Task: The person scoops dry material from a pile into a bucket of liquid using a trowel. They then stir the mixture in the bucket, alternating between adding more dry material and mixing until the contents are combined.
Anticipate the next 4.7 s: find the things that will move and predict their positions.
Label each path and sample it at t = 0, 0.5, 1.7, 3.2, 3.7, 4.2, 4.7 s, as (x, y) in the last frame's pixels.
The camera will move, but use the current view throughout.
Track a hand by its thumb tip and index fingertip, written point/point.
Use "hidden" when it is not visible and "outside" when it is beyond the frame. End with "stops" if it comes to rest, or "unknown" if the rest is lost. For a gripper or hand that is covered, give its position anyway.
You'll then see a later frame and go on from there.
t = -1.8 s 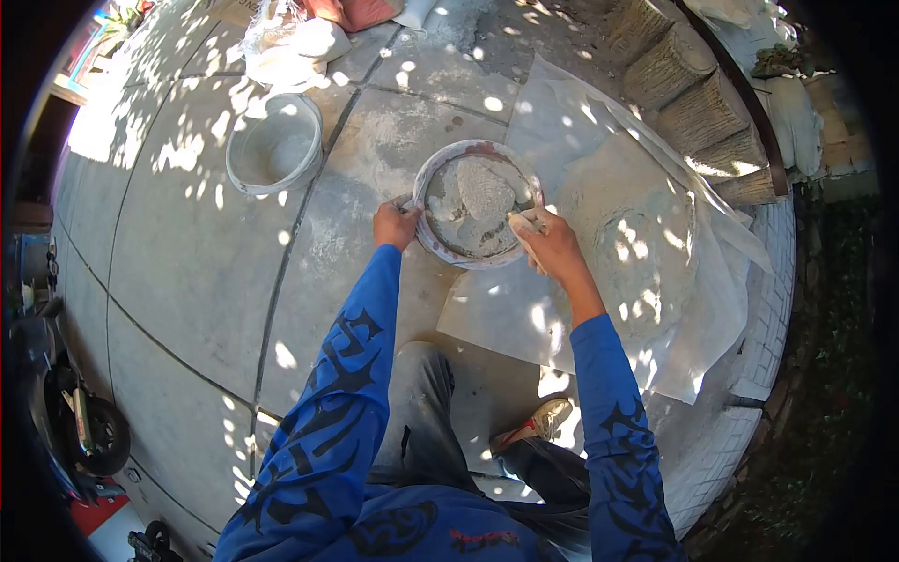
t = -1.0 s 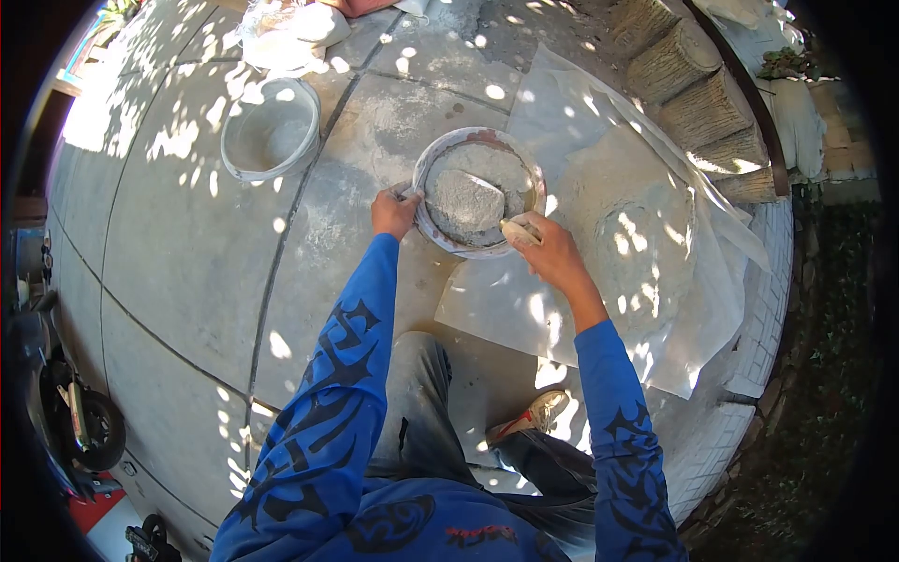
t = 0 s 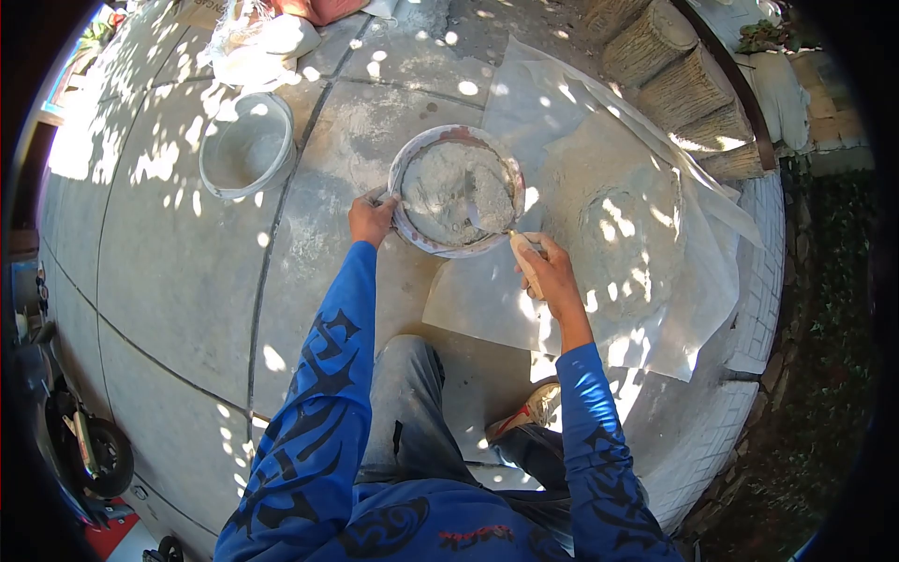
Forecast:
wooden-handled metal trowel: (506, 230) (495, 219) (612, 282) (566, 249) (492, 192) (467, 195) (492, 201)
right hand: (521, 247)/(519, 242) (510, 247)/(516, 229) (603, 292)/(608, 293) (583, 271)/(581, 262) (510, 201)/(511, 198) (477, 206)/(484, 203) (505, 214)/(507, 209)

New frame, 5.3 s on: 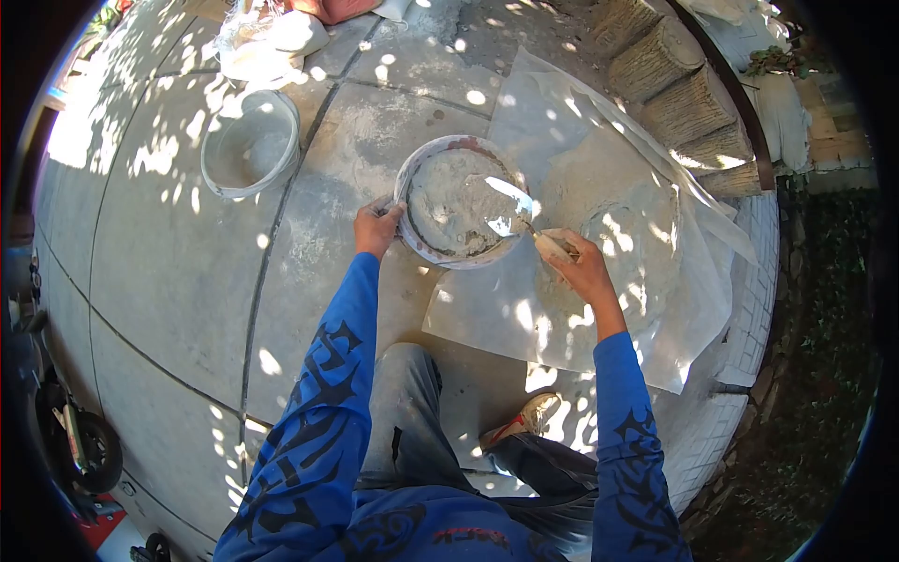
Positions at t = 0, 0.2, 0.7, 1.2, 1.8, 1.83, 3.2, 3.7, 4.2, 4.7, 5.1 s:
wooden-handled metal trowel: (527, 222) (511, 228) (489, 223) (498, 219) (527, 220) (528, 222) (553, 208) (552, 210) (553, 215) (560, 226) (532, 197)
right hand: (548, 255)/(547, 234) (538, 261)/(535, 239) (508, 257)/(512, 231) (511, 257)/(516, 232) (554, 270)/(552, 243) (554, 270)/(552, 244) (598, 251)/(578, 227) (575, 270)/(569, 241) (559, 267)/(567, 243) (560, 275)/(572, 250) (556, 231)/(554, 214)

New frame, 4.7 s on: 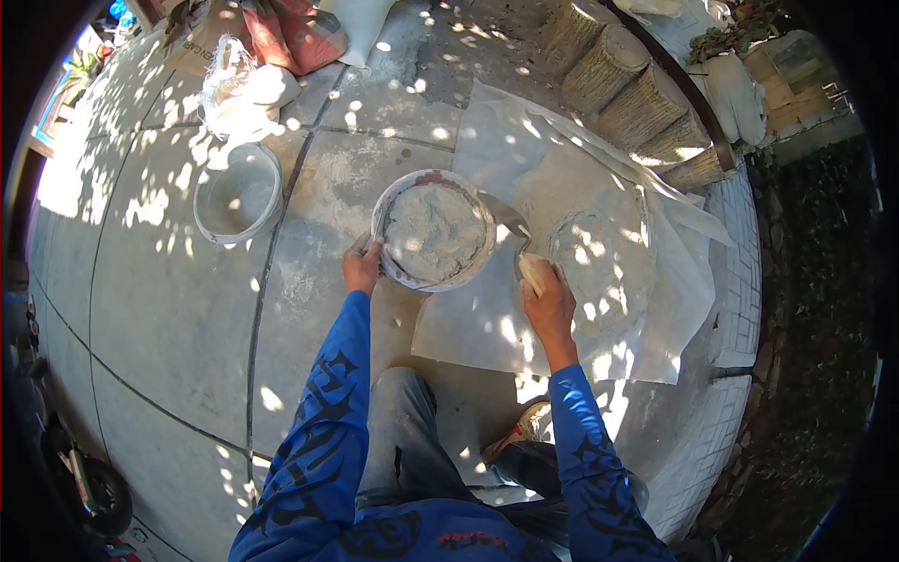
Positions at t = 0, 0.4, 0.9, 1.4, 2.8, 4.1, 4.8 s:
wooden-handled metal trowel: (521, 239) (488, 216) (440, 208) (440, 208) (572, 290) (472, 239) (471, 237)
left hand: (378, 239)/(373, 234) (379, 246)/(379, 247) stops
right hand: (527, 283)/(535, 259) (513, 243)/(510, 228) (457, 220)/(456, 221) (463, 217)/(462, 220) (571, 298)/(574, 301) (495, 259)/(497, 251) (492, 258)/(497, 246)

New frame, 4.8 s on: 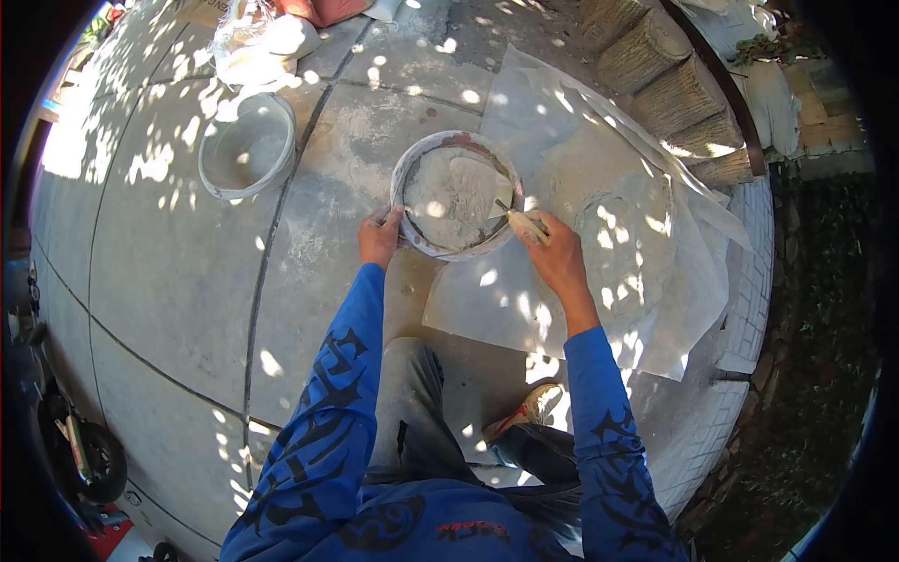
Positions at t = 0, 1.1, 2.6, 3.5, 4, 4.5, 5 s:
white and red mixing bucket: (457, 195) (456, 195) (455, 196) (469, 185) (467, 175) (460, 165) (449, 172)
wooden-handled metal trowel: (501, 207) (499, 192) (521, 182) (484, 179) stops
left hand: (399, 206)/(400, 210) (400, 206)/(401, 210) (399, 211)/(398, 219) (436, 215)/(419, 216) (392, 234)/(374, 240) (401, 193)/(399, 198) (275, 313)/(289, 310)
right hand: (522, 232)/(528, 219) (518, 220)/(523, 205) (543, 215)/(536, 202) (505, 193)/(509, 182) (536, 218)/(545, 213) (434, 243)/(444, 222) (451, 174)/(464, 178)

